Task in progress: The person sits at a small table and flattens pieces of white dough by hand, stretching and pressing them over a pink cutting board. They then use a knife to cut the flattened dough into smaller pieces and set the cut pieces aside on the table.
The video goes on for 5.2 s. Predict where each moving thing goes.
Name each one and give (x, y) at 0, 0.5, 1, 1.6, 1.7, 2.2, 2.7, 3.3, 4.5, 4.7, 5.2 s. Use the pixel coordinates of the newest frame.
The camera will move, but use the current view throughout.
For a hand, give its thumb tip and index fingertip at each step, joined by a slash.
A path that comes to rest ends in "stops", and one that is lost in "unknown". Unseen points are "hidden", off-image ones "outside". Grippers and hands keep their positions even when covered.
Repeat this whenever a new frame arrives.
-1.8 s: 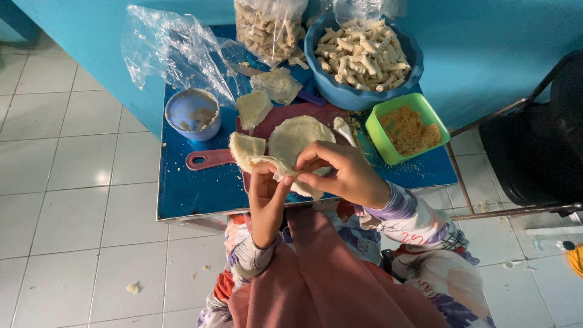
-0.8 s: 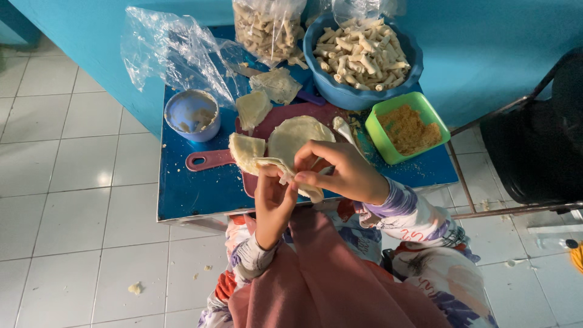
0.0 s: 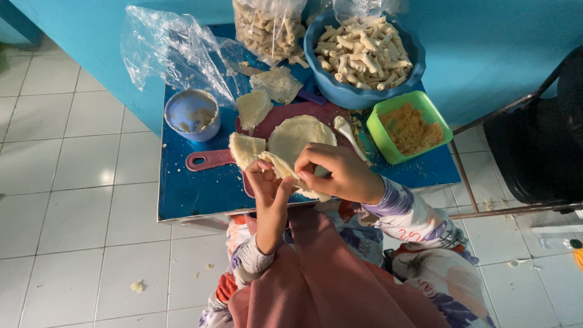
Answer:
bunch of thin dough sheets: (285, 171) (285, 176) (262, 181) (228, 192) (228, 192) (237, 192) (240, 190) (244, 188) stops
thin round dough sheet: hidden hidden (323, 138) (335, 101) (299, 146) (297, 147) (295, 149) (289, 148) (297, 147) stops
left hand: (289, 180)/(270, 164) (290, 190)/(270, 174) (225, 197)/(212, 169) (196, 197)/(182, 173) (202, 196)/(187, 170) (212, 194)/(201, 168) (219, 194)/(205, 166) (224, 188)/(211, 164) (230, 185)/(216, 162) stops
right hand: (302, 174)/(303, 171) (300, 180)/(307, 166) (355, 112)/(337, 108) (349, 92)/(339, 87) (310, 135)/(307, 109) (305, 146)/(307, 141) (310, 125)/(313, 120) (319, 168)/(309, 163) (315, 165)/(314, 158) (314, 166)/(316, 159) (342, 149)/(331, 142)

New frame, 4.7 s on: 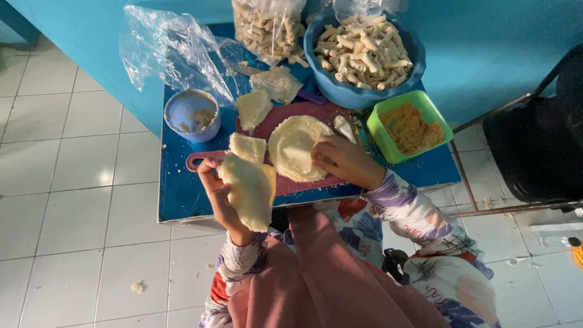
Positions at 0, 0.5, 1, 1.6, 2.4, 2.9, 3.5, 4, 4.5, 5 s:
bunch of thin dough sheets: (249, 190) (248, 189) (246, 188) (263, 180) (285, 165) (293, 180) (262, 189) (247, 188) (250, 187) (253, 185)
thin round dough sheet: hidden hidden hidden hidden hidden hidden (329, 142) (340, 128) (307, 135) (306, 139)
left hand: (228, 187)/(216, 164) (228, 185)/(215, 163) (228, 184)/(213, 163) (249, 174)/(234, 154) (296, 175)/(267, 150) (284, 179)/(272, 154) (222, 179)/(224, 150) (218, 183)/(220, 152) (227, 182)/(227, 154) (237, 178)/(235, 154)
right hand: (314, 166)/(316, 159) (342, 149)/(331, 141) (327, 144)/(334, 142) (309, 141)/(304, 128) (302, 170)/(299, 161) (293, 156)/(294, 147) (341, 112)/(346, 112) (342, 90)/(341, 90) (288, 152)/(293, 149) (278, 161)/(284, 155)

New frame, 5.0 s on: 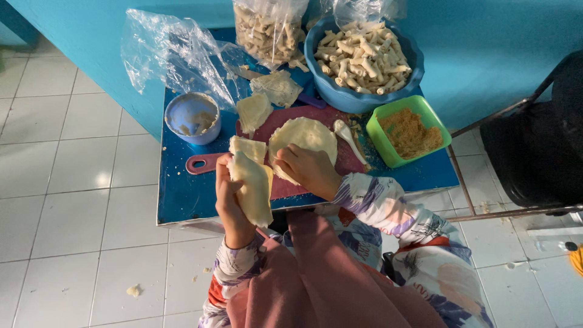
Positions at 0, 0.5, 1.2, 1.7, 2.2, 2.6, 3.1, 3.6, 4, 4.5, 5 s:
bunch of thin dough sheets: (252, 188) (290, 169) (296, 170) (301, 181) (307, 170) (305, 182) (304, 171) (309, 177) (305, 174) (266, 167) (209, 179)
thin round dough sheet: hidden hidden hidden hidden hidden hidden hidden hidden hidden (322, 144) (321, 131)
left hand: (237, 181)/(235, 157) (277, 170)/(275, 159) (285, 178)/(283, 166) (293, 181)/(292, 172) (289, 184)/(291, 169) (291, 169)/(287, 169) (299, 177)/(292, 172) (289, 180)/(283, 179) (285, 182)/(279, 180) (224, 173)/(228, 175) (162, 190)/(173, 179)
right hand: (277, 164)/(284, 158) (296, 183)/(297, 158) (312, 151)/(309, 149) (305, 165)/(303, 159) (317, 148)/(317, 136) (309, 161)/(303, 158) (310, 140)/(297, 139) (312, 141)/(304, 145) (307, 148)/(299, 149) (334, 115)/(343, 118) (342, 102)/(344, 103)

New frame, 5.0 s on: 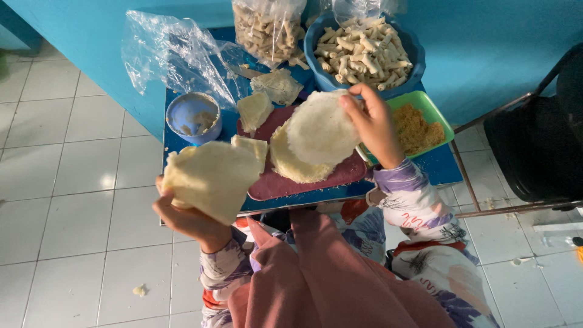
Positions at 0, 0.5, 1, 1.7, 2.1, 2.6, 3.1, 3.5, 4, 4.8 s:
bunch of thin dough sheets: (211, 179) (227, 176) (241, 174) (259, 167) (290, 167) (282, 166) (288, 166) (285, 163) (295, 161) (281, 154)
thin round dough sheet: (322, 128) (323, 115) (305, 140) (296, 146) (300, 133) stops
left hand: (165, 191)/(176, 179) (203, 172)/(209, 166) (220, 165)/(227, 162) (242, 168)/(243, 163) (275, 167)/(279, 154) (278, 171)/(275, 166) (289, 173)/(280, 155) (289, 175)/(282, 159) (285, 176)/(288, 161) (260, 171)/(264, 158)
right hand: (343, 99)/(345, 100) (329, 90)/(331, 94) (285, 159)/(294, 151) (292, 146)/(292, 134) (297, 162)/(292, 157) (296, 184)/(294, 162) (304, 163)/(299, 154) (303, 166)/(300, 158) (312, 150)/(302, 143) (325, 116)/(325, 121)

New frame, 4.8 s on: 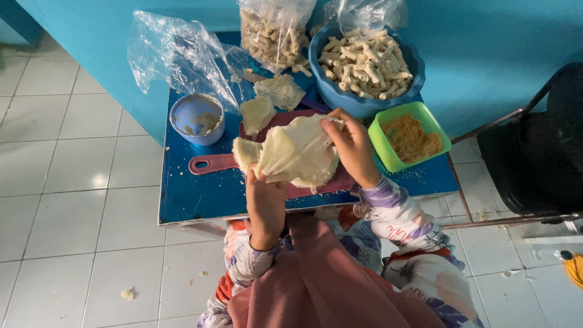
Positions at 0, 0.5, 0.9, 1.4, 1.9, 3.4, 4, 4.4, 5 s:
bunch of thin dough sheets: (281, 159) (293, 168) (284, 177) (253, 188) (254, 182) (306, 155) (306, 149) stops
thin round dough sheet: (312, 150) (300, 145) (328, 136) (339, 132) (305, 147) hidden hidden hidden hidden
left hand: (259, 175)/(264, 162) (280, 168)/(282, 155) (262, 166)/(272, 163) (232, 165)/(232, 169) (238, 168)/(235, 165) (280, 141)/(286, 130) (243, 147)/(250, 133) (266, 170)/(262, 141) (267, 172)/(264, 144)
right hand: (326, 122)/(325, 127) (309, 139)/(312, 134) (344, 102)/(347, 104) (343, 93)/(339, 95) (280, 157)/(285, 152) (320, 136)/(316, 120) (283, 170)/(276, 138) (335, 151)/(330, 137) (314, 117)/(307, 112)

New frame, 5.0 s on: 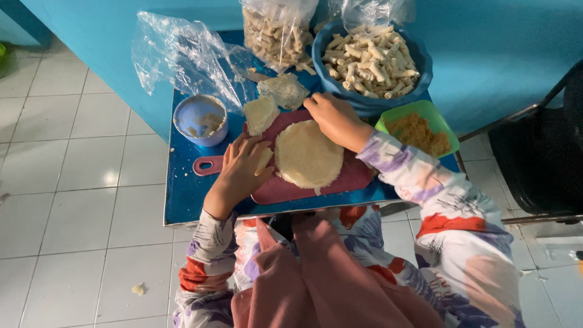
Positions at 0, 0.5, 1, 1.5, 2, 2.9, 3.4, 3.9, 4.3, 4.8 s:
torn dough sheet piece: (283, 91) (291, 96) (307, 153) (315, 181) (317, 191) (314, 188) (313, 188) (316, 192) (315, 191) (319, 195)
left hand: (271, 171)/(268, 143) (270, 151)/(256, 120) (275, 154)/(304, 148) (316, 188)/(315, 176) (315, 191)/(307, 194) (315, 192)/(305, 198) (314, 193)/(305, 196) (313, 197)/(305, 193) (315, 192)/(305, 192) (315, 196)/(313, 190)
right hand: (319, 115)/(312, 110) (295, 84)/(298, 77) (312, 163)/(313, 156) (331, 181)/(331, 173) (327, 182)/(328, 176) (328, 188)/(326, 179) (327, 187)/(325, 179) (329, 186)/(328, 180) (327, 186)/(325, 180) (334, 183)/(339, 177)

